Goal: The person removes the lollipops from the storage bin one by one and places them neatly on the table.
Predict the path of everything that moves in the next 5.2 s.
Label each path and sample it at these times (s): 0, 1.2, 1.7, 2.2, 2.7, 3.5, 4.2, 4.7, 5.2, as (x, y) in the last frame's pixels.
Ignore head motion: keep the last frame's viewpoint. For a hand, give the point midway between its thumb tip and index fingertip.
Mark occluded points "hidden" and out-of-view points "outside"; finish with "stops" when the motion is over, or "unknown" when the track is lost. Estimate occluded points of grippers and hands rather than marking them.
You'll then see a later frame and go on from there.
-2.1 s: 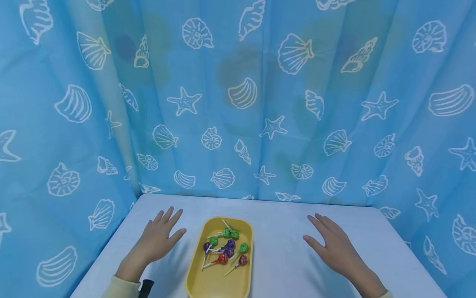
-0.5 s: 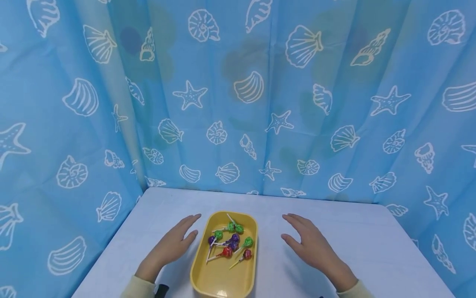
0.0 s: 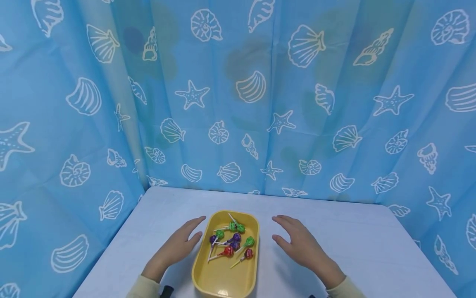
bright red lollipop with white stick: (228, 252) (228, 252) (228, 252) (228, 252) (228, 252) (226, 252) (228, 249) (237, 241) (251, 238)
right hand: (274, 224) (248, 233) (241, 237) (235, 245) (231, 249) (231, 249) (234, 248) (242, 239) (252, 235)

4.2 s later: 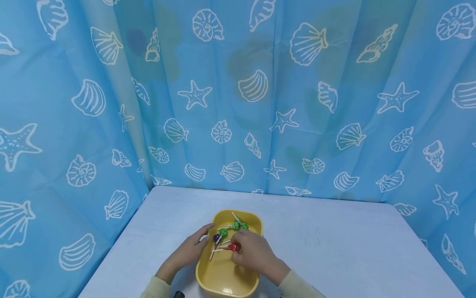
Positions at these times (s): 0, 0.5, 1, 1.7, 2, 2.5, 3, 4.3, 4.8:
bright red lollipop with white stick: (231, 248) (240, 239) (254, 237) (266, 235) (272, 235) (283, 236) (291, 238) stops
right hand: (238, 247) (245, 238) (256, 233) (268, 232) (272, 232) (284, 232) (292, 233) (293, 237) (290, 233)

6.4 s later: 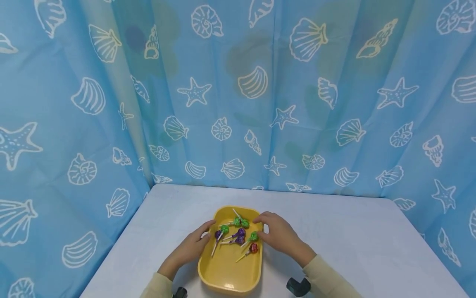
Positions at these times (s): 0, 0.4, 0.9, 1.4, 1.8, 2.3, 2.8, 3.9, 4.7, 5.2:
right hand: (257, 225) (254, 226) (253, 228) (255, 233) (254, 233) (254, 232) (249, 237) (249, 230) (254, 226) (256, 226)

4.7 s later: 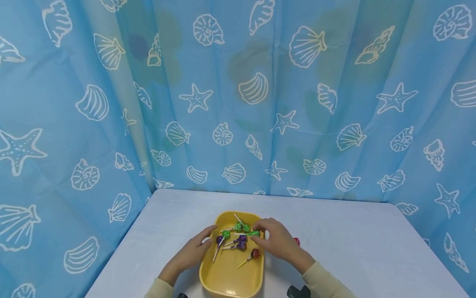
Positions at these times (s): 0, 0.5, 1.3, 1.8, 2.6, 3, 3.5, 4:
green lollipop: (255, 233) (258, 234) (272, 234) (282, 236) (292, 242) (294, 245) (295, 250) (295, 252)
right hand: (255, 231) (258, 231) (273, 231) (280, 233) (291, 238) (294, 242) (295, 247) (295, 251)

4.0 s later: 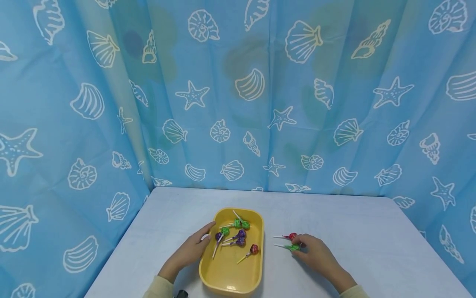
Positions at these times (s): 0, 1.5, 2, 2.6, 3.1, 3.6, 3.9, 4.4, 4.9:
right hand: (293, 246) (287, 239) (280, 236) (269, 231) (260, 230) (252, 235) (249, 239) (250, 246) (252, 246)

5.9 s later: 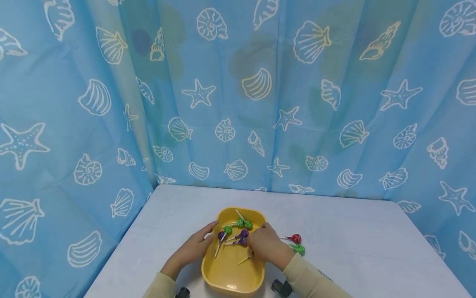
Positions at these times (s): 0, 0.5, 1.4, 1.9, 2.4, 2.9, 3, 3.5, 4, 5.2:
dark red lollipop with yellow stick: (251, 255) (251, 248) (251, 241) (254, 240) (261, 237) (271, 235) (273, 235) (286, 236) (293, 241) (302, 258)
right hand: (255, 248) (253, 247) (250, 238) (253, 235) (261, 234) (270, 233) (272, 233) (284, 234) (291, 238) (298, 254)

